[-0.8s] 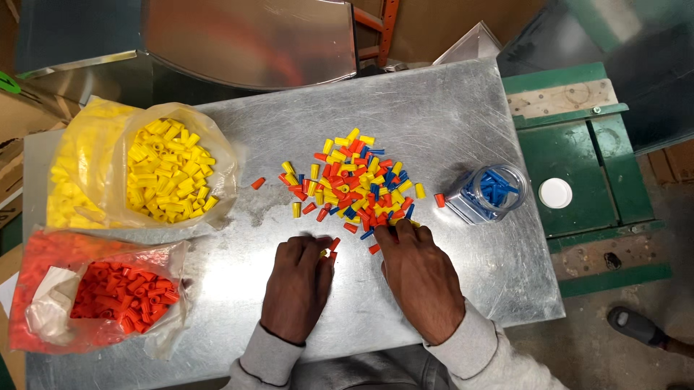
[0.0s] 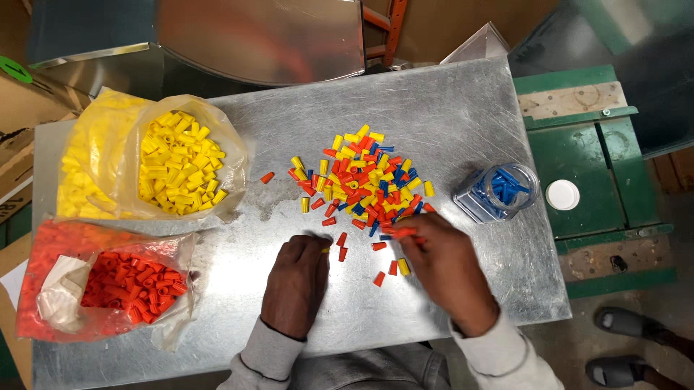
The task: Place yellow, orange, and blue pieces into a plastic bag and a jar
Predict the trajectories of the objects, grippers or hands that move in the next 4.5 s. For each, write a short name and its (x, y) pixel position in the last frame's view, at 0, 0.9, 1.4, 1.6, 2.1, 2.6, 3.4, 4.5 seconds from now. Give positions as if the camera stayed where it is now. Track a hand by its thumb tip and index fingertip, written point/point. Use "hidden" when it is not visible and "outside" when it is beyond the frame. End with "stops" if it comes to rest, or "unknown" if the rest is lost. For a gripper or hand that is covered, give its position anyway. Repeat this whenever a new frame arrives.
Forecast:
handful of orange wire connectors: (401, 232) (423, 287) (437, 284) (423, 301) (406, 318) (404, 315) (401, 313) (394, 319)
orange wire connector: (380, 278) (380, 278) (380, 278) (361, 295) hidden hidden hidden hidden
orange wire connector: (393, 268) (372, 253) (372, 253) (372, 253) (371, 252) hidden hidden hidden
yellow wire connector: (403, 266) (371, 264) stops
yellow wire connector: hidden (426, 284) (407, 255) stops
left hand: (325, 253)/(331, 240) (336, 253)/(340, 240) (366, 275)/(359, 264) (372, 297)/(357, 280) (380, 266)/(371, 261) (390, 290)/(385, 278) (365, 260)/(368, 248) (322, 208)/(317, 199)
right hand: (405, 250)/(395, 242) (438, 275)/(409, 252) (445, 257)/(411, 238) (444, 277)/(406, 274) (421, 301)/(393, 305) (424, 292)/(394, 281) (409, 293)/(390, 285) (402, 293)/(374, 291)

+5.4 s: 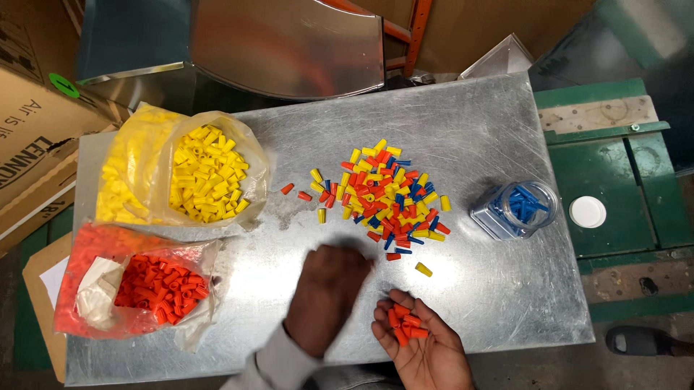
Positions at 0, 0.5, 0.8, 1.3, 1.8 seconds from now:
left hand: (365, 263)/(368, 261) (303, 207)/(309, 191) (302, 224)/(308, 211) (353, 239)/(359, 228) (322, 206)/(327, 200)

